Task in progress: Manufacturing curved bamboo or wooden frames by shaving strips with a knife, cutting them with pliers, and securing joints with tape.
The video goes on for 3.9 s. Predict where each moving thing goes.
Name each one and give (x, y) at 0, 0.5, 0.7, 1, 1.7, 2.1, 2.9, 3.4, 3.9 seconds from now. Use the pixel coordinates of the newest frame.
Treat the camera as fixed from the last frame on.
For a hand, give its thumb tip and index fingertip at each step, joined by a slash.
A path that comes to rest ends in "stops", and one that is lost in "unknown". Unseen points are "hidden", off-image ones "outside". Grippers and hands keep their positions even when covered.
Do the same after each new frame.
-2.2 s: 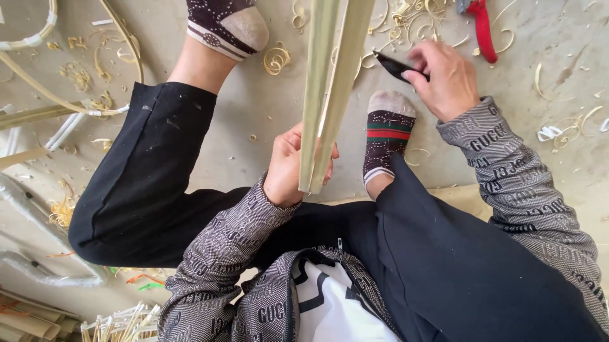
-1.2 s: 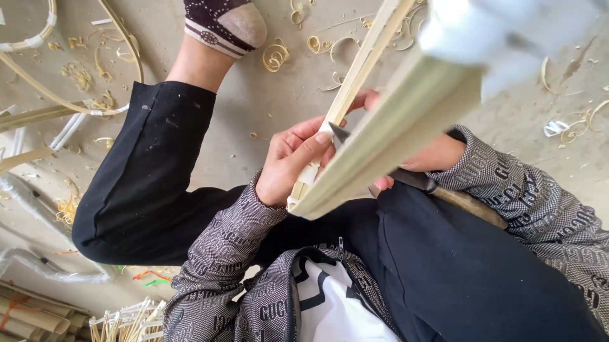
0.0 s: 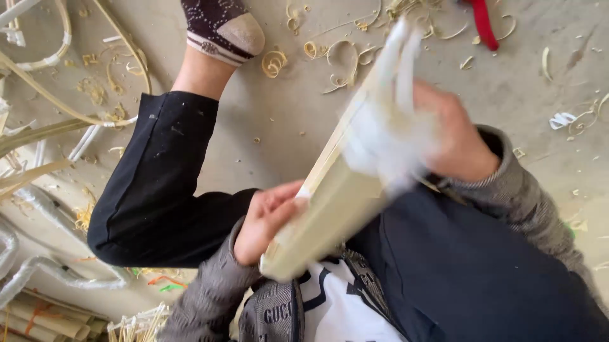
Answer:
dark-bladed knife with wooden handle: (436, 185) (375, 157) (387, 173) (391, 172) (373, 167) (365, 164) (386, 179) (341, 152) (410, 186)
U-shaped bamboo frame with white crossbar: (347, 161) (418, 113) (431, 123) (407, 146) (349, 179) (367, 167) (367, 196) (326, 203) (289, 192)
left hand: (303, 191)/(319, 176) (317, 145)/(337, 136) (318, 140)/(336, 127) (307, 166)/(326, 156) (297, 172)/(315, 162) (311, 152)/(324, 147) (306, 168)/(321, 163) (294, 185)/(307, 180) (295, 190)/(311, 188)
right hand: (382, 118)/(369, 120) (357, 138)/(346, 108) (347, 147)/(337, 122) (352, 144)/(342, 128) (383, 128)/(368, 102) (353, 148)/(344, 140) (352, 153)/(341, 125) (356, 162)/(340, 111) (368, 140)/(365, 114)

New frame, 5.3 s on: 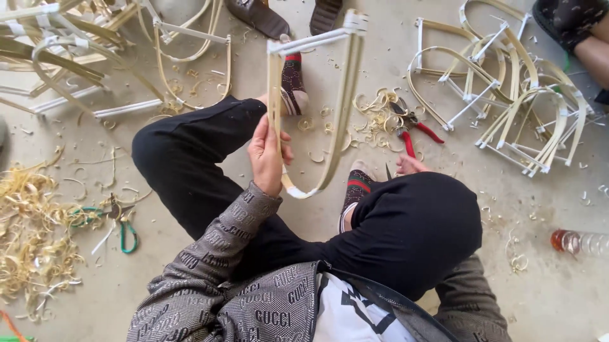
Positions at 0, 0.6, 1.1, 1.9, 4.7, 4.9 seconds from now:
U-shaped bamboo frame with white crossbar: (312, 109) (480, 106) hidden hidden hidden hidden
red-handled pruning shears: (409, 123) (409, 123) (410, 118) (471, 182) hidden (415, 133)
left hand: (276, 130)/(279, 115) (267, 140)/(259, 111) (213, 128)/(200, 113) (254, 110)/(244, 94) (284, 198)/(261, 161) (288, 200)/(269, 165)
right hand: (403, 165)/(399, 149) (473, 104)/(466, 105) (398, 143)/(428, 111) (465, 192)/(475, 183) unknown

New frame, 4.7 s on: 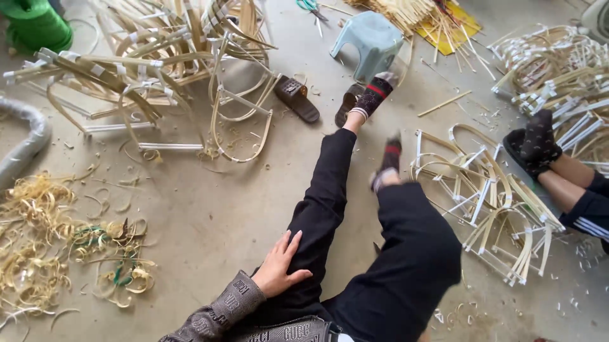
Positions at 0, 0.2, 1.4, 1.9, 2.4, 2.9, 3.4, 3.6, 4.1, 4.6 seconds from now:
red-handled pruning shears: hidden (440, 247) (337, 192) (345, 202) (378, 238) (360, 250) (340, 263) (345, 258) (365, 252) (376, 263)
U-shaped bamboo frame with white crossbar: (241, 125) (241, 125) (230, 145) (261, 177) (323, 235) (334, 270) (318, 291) (304, 268) (329, 272) (310, 304)
left hand: (309, 272)/(297, 230) (311, 276)/(302, 237) (211, 167)/(204, 165) (270, 212)/(278, 209) (321, 268)/(332, 267) (313, 289)/(320, 284) (332, 235)/(338, 213) (308, 217)/(308, 197) (300, 261)/(312, 233) (337, 236)/(346, 223)

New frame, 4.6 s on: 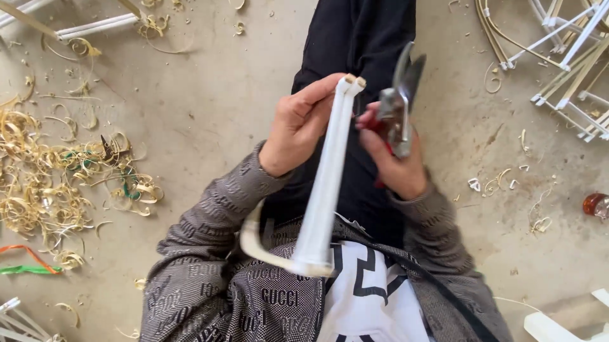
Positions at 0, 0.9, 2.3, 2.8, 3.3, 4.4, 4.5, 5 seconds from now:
red-handled pruning shears: (398, 119) (368, 152) (317, 140) stops
U-shaped bamboo frame with white crossbar: (309, 190) (296, 226) (321, 99) (331, 106) (403, 39) hidden hidden hidden
U-shaped bamboo frame with white crossbar: (84, 14) hidden hidden hidden hidden outside outside outside
left hand: (334, 100)/(346, 76) (324, 140)/(339, 120) (226, 72)/(233, 48) (253, 86)/(240, 51) (226, 72)/(233, 66) (100, 22)/(95, 13) (103, 27)/(91, 12) outside
right hand: (364, 135)/(370, 110) (376, 164)/(372, 116) (356, 171)/(356, 147) (339, 197)/(346, 177) (446, 125)/(444, 113) (328, 102)/(328, 85) stops

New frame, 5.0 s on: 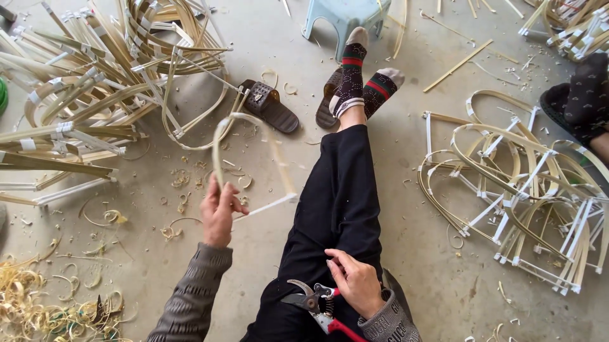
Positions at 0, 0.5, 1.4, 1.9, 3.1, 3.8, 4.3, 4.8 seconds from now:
U-shaped bamboo frame with white crossbar: (252, 166) (232, 189) (155, 243) (67, 320) (163, 165) (162, 161) (62, 284) (109, 259)
left hand: (227, 186)/(218, 170) (204, 199)/(205, 194) (123, 281)/(126, 285) outside (133, 190)/(124, 176) (128, 172)/(128, 168) (22, 246)/(26, 244) unknown
right hand: (330, 264)/(328, 251) (328, 262)/(327, 251) (334, 264)/(332, 253) (333, 260)/(331, 249) (328, 254)/(326, 243) (327, 253)/(326, 241) (322, 252)/(320, 241) (321, 258)/(321, 248)

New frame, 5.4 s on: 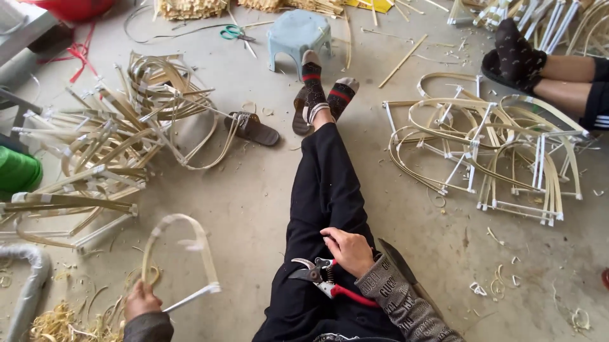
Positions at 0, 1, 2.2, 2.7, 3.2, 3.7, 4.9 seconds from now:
U-shaped bamboo frame with white crossbar: (179, 264) (273, 219) (287, 259) (309, 274) (252, 279) (187, 286) (229, 264)
strip of white tape: hidden (305, 197) (298, 247) (301, 269) (298, 266) (283, 270) hidden
left hand: (147, 288)/(146, 278) (232, 253)/(233, 229) (288, 238)/(290, 229) (282, 241)/(285, 228) (294, 251)/(298, 232) (247, 259)/(260, 239) (247, 257)/(248, 248)
right hand: (324, 239)/(323, 231) (321, 221)/(310, 214) (304, 260)/(307, 251) (292, 283)/(294, 271) (304, 250)/(302, 247) (319, 268)/(321, 270) (506, 312)/(505, 304)

